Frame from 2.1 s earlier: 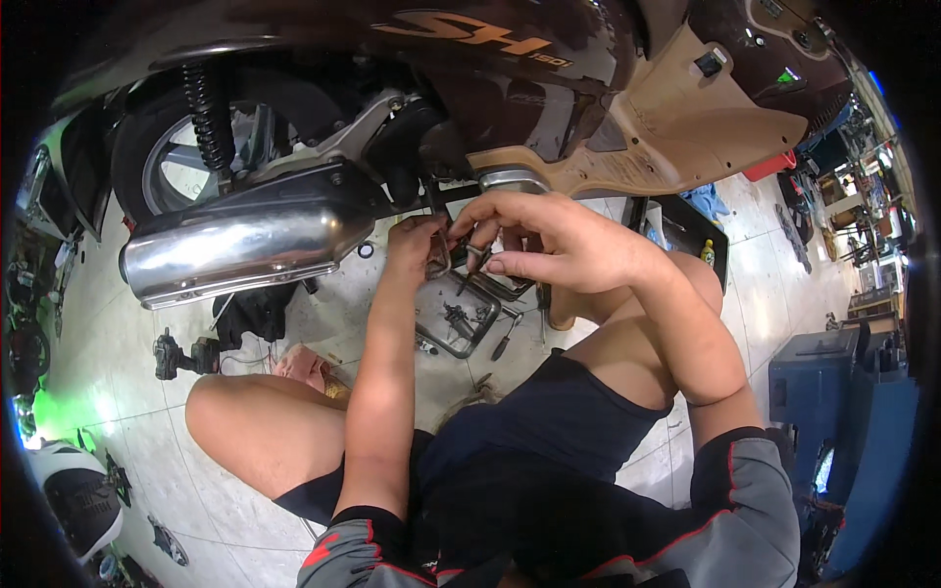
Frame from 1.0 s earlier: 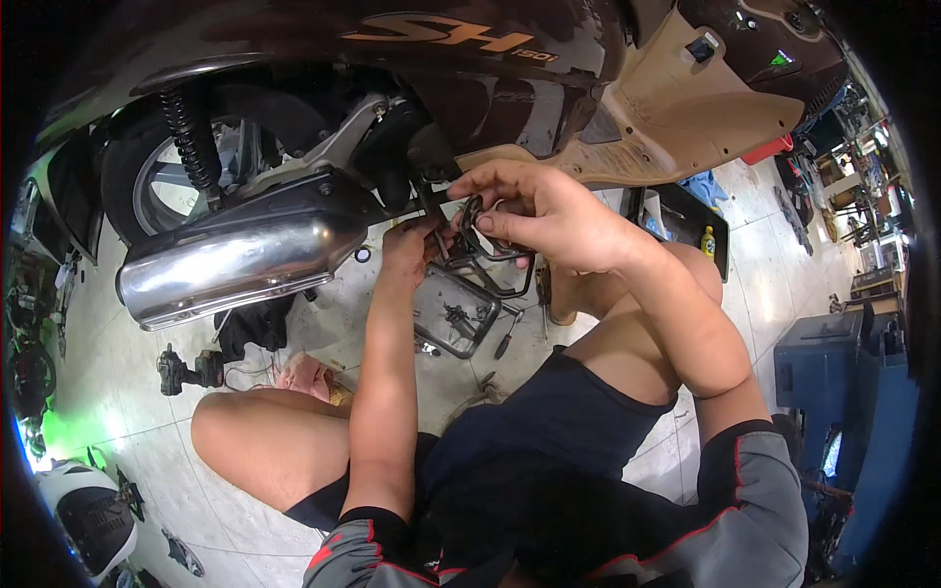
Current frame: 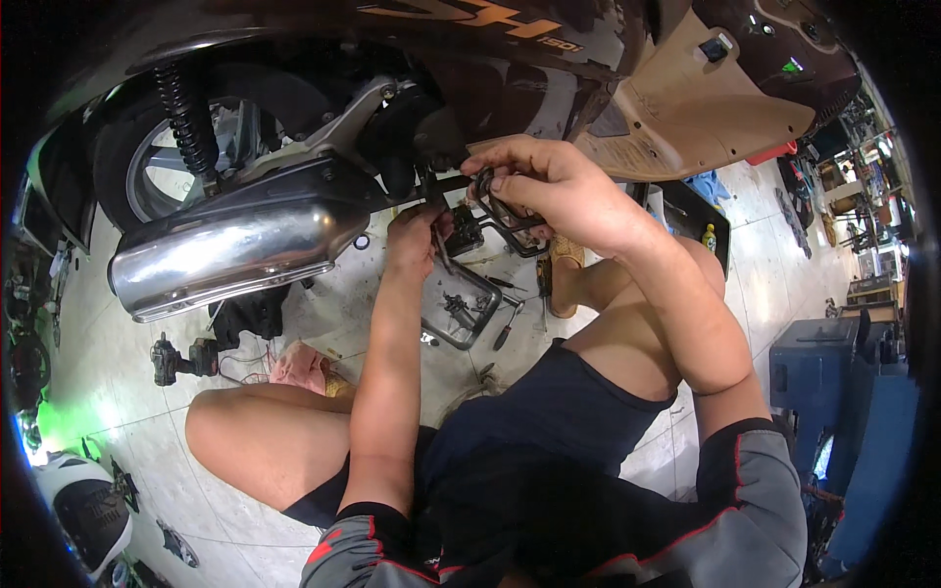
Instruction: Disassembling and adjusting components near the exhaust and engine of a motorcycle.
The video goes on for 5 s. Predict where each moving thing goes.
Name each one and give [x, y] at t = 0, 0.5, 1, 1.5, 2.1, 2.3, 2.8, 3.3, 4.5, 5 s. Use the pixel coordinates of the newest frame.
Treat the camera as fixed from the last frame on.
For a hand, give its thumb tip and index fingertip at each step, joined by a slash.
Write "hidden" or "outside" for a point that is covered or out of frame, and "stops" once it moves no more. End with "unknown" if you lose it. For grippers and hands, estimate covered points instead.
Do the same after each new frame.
bunch of dark bent wrenches: [509, 216] [506, 222] [519, 227] [514, 238] [501, 247] [500, 252] [498, 257] [483, 281] hidden hidden
long bent socket wrench: [437, 228] [443, 237] [429, 231] [426, 235] [423, 236] [427, 228] [441, 224] [439, 213] [344, 310] [360, 301]
left hand: [428, 199]/[440, 201] [433, 197]/[436, 201] [424, 196]/[432, 197] [421, 194]/[427, 194] [411, 190]/[423, 194] [416, 193]/[428, 198] [433, 174]/[444, 180] [452, 213]/[459, 220] [354, 323]/[360, 337] [367, 321]/[371, 337]
right hand: [496, 186]/[471, 175] [506, 191]/[478, 178] [505, 191]/[483, 184] [498, 200]/[472, 188] [501, 219]/[463, 207] [507, 228]/[466, 214] [502, 231]/[468, 220] [496, 292]/[489, 276] [443, 300]/[443, 294] [446, 315]/[451, 301]

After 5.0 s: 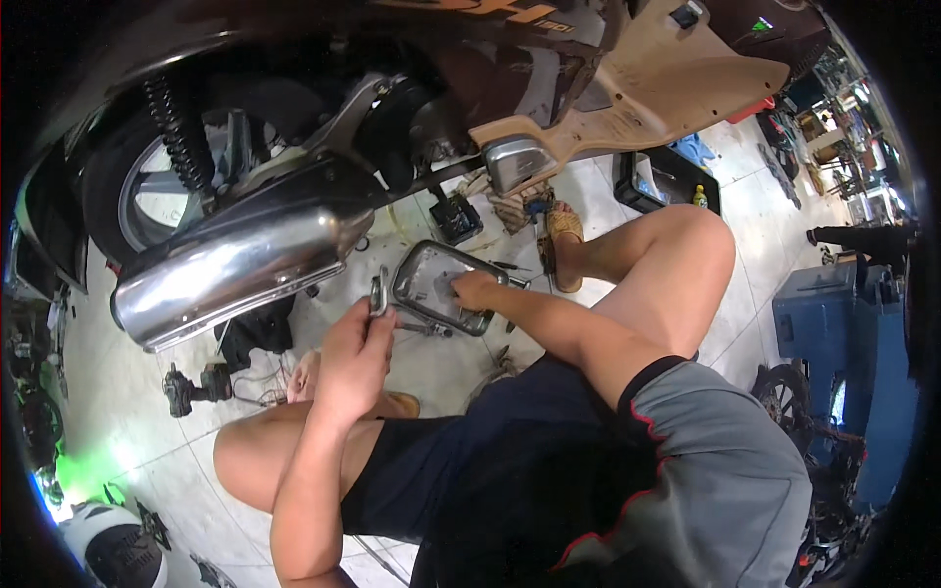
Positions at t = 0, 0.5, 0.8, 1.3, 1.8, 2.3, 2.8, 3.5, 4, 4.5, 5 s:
long bent socket wrench: [378, 297] [400, 303] [405, 308] [402, 308] [407, 319] [397, 311] [405, 309] [405, 305] [393, 361] [388, 376] [389, 369]
left hand: [388, 316]/[393, 331] [404, 310]/[394, 316] [412, 323]/[396, 317] [412, 316]/[403, 287] [422, 312]/[419, 290] [397, 306]/[393, 283] [408, 307]/[403, 283] [403, 293]/[396, 283] [385, 289]/[383, 275] [384, 295]/[384, 282] [379, 288]/[380, 277]
right hand: [454, 305]/[457, 290] [447, 290]/[445, 290] [422, 291]/[414, 274] [423, 288]/[406, 271] [428, 284]/[425, 283] [460, 284]/[436, 267] [437, 271]/[430, 258] [422, 276]/[414, 272] [413, 282]/[395, 274] [420, 284]/[399, 280] [425, 316]/[401, 281]

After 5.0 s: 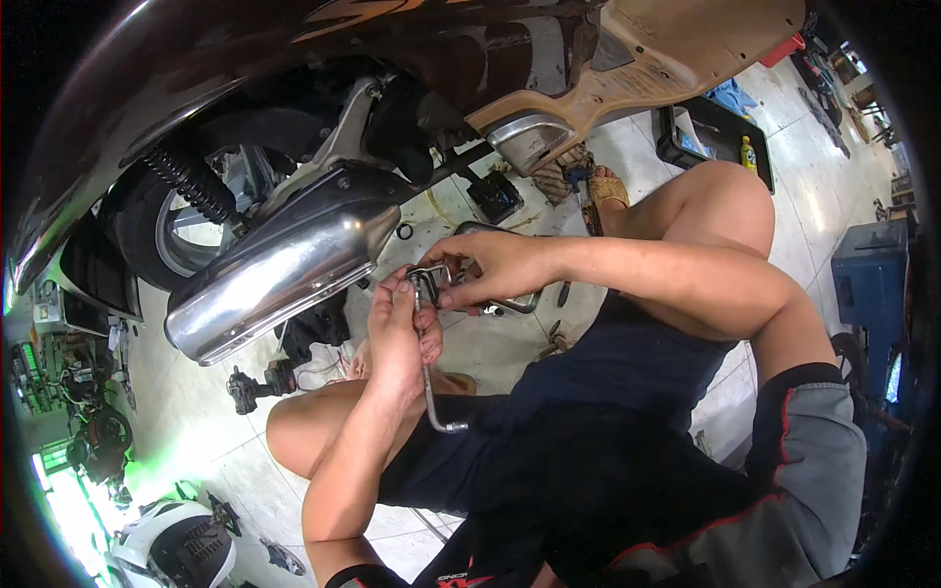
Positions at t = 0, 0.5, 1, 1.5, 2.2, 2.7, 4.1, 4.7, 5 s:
bunch of dark bent wrenches: [482, 291] [473, 219] [474, 223] [521, 284] [541, 264] [658, 150] [587, 181] [566, 192] [524, 225]
long bent socket wrench: [425, 360] [440, 218] [450, 236] [502, 308] [508, 274] [472, 316] [464, 289] [500, 250] [415, 287]
left hand: [408, 284]/[410, 272] [438, 199]/[437, 192] [444, 216]/[437, 207] [490, 260]/[496, 267] [521, 208]/[525, 218] [497, 272]/[493, 277] [514, 271]/[506, 265] [526, 245]/[514, 233] [458, 253]/[451, 236]
right hand: [453, 307]/[430, 273] [467, 219]/[457, 193] [466, 219]/[461, 199] [510, 264]/[507, 247] [546, 215]/[541, 203] [638, 145]/[617, 142] [578, 151]/[567, 150] [556, 164]/[549, 150] [499, 190]/[507, 185]

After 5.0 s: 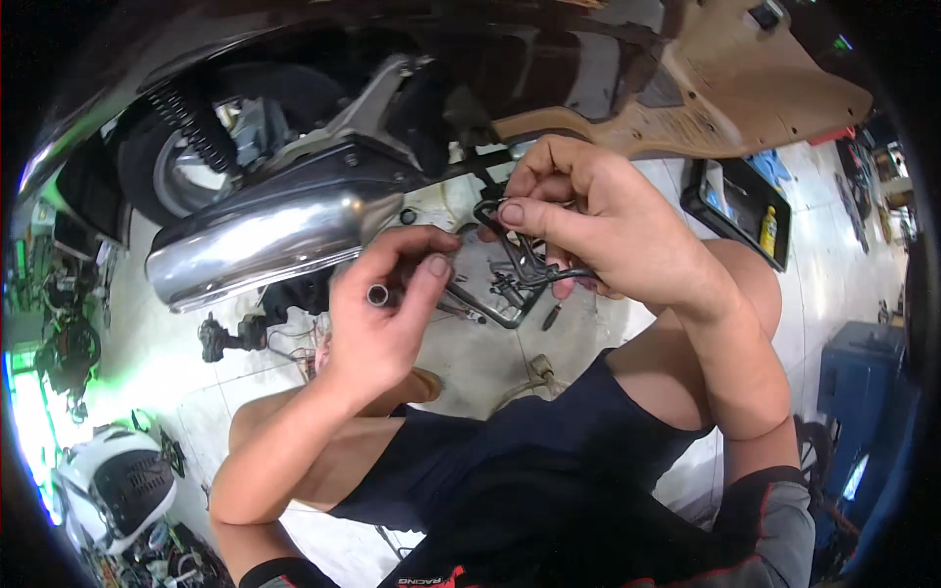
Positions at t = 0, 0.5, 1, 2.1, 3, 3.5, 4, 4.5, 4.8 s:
bunch of dark bent wrenches: [526, 257] [427, 319] [420, 311] [469, 367] [441, 326] [408, 339] [411, 313] [403, 296] [404, 288]
long bent socket wrench: [397, 291] [351, 315] [344, 298] [424, 342] [381, 314] [327, 330] [318, 320] [309, 310] [307, 316]
small silver offset wrench: hidden hidden [400, 247] [496, 145] [483, 151] [368, 227] [372, 262] [389, 247] [394, 235]
left hand: [450, 266]/[447, 245] [383, 276]/[379, 264] [374, 261]/[377, 256] [447, 326]/[440, 316] [397, 287]/[393, 276] [352, 291]/[355, 277] [334, 269]/[343, 257] [332, 269]/[346, 245] [338, 270]/[332, 242]
right hand: [509, 213]/[519, 209] [425, 254]/[429, 234] [422, 282]/[397, 227] [463, 147]/[475, 137] [446, 164]/[449, 161] [358, 237]/[360, 194] [366, 283]/[371, 250] [369, 262]/[373, 236] [365, 246]/[363, 225]

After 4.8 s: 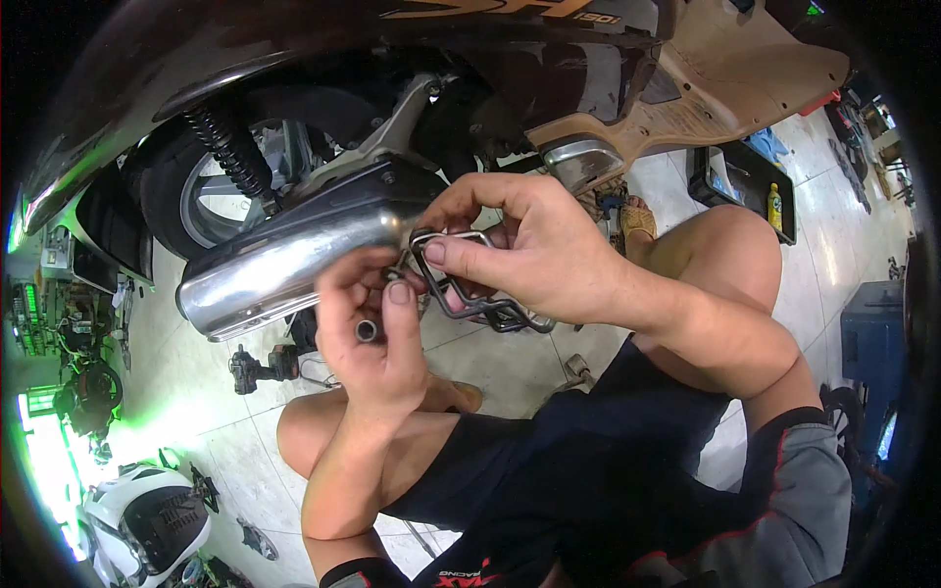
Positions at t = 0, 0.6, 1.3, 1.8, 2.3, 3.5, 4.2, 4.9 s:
bunch of dark bent wrenches: [473, 287] [475, 288] [491, 305] [503, 311] [497, 304] [452, 183] [480, 239] [487, 283]
long bent socket wrench: [375, 323] [371, 330] [381, 318] [409, 313] [403, 305] [390, 240] [416, 284] [439, 287]
small silver offset wrench: [459, 238] [465, 235] hidden hidden [470, 259] [451, 124] [484, 187] [474, 225]
small metal bolt: [397, 270] [417, 278] hidden hidden hidden hidden [397, 241] [437, 251]
left hand: [405, 276]/[395, 251] [413, 291]/[393, 267] [430, 283]/[403, 247] [452, 288]/[432, 252] [447, 274]/[420, 250] [357, 278]/[323, 262] [402, 268]/[372, 248] [433, 267]/[420, 243]
right hand: [434, 249]/[427, 232] [448, 250]/[435, 237] [439, 264]/[446, 251] [455, 265]/[459, 252] [470, 277]/[439, 248] [459, 141]/[443, 121] [493, 198]/[478, 167] [496, 246]/[468, 234]

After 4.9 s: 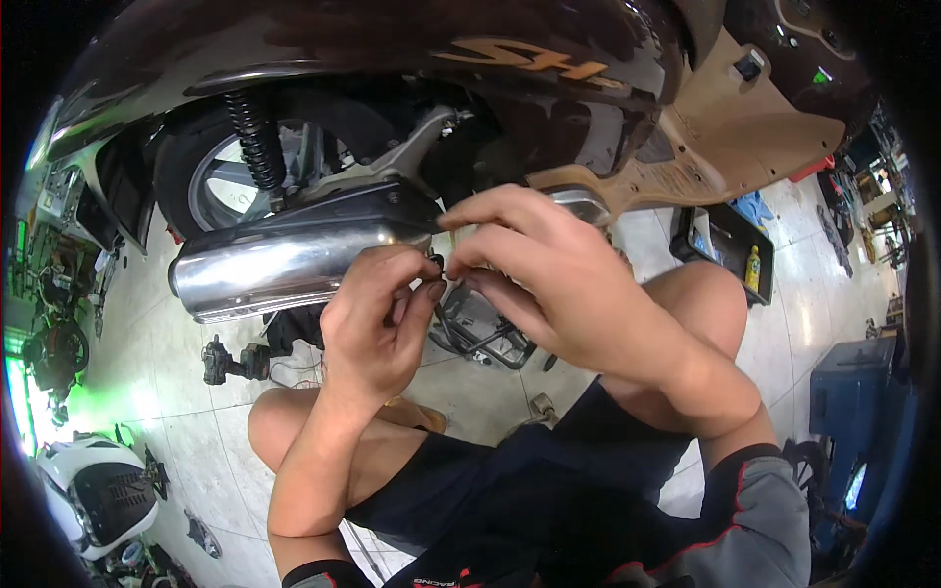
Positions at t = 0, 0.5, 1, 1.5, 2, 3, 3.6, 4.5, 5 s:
bunch of dark bent wrenches: [478, 301] [468, 303] [471, 290] [465, 279] [466, 259] [464, 267] [465, 320] [481, 309] [522, 328]
long bent socket wrench: [432, 301] [415, 331] [414, 314] [430, 306] [430, 292] [408, 293] [409, 303] [426, 300] [470, 340]
small silver offset wrench: [471, 252] [463, 269] [470, 251] [471, 251] [468, 246] hidden hidden [462, 260] [507, 279]
left hand: [428, 284]/[422, 259] [421, 287]/[419, 267] [419, 293]/[417, 271] [434, 298]/[429, 270] [427, 281]/[423, 257] [419, 290]/[409, 269] [425, 317]/[409, 312] [418, 280]/[432, 268] [460, 301]/[477, 320]
right hand: [490, 271]/[469, 256] [454, 283]/[454, 268] [454, 263]/[460, 248] [457, 252]/[454, 240] [457, 253]/[446, 229] [443, 266]/[429, 226] [461, 306]/[438, 282] [486, 324]/[461, 253] [514, 320]/[503, 270]

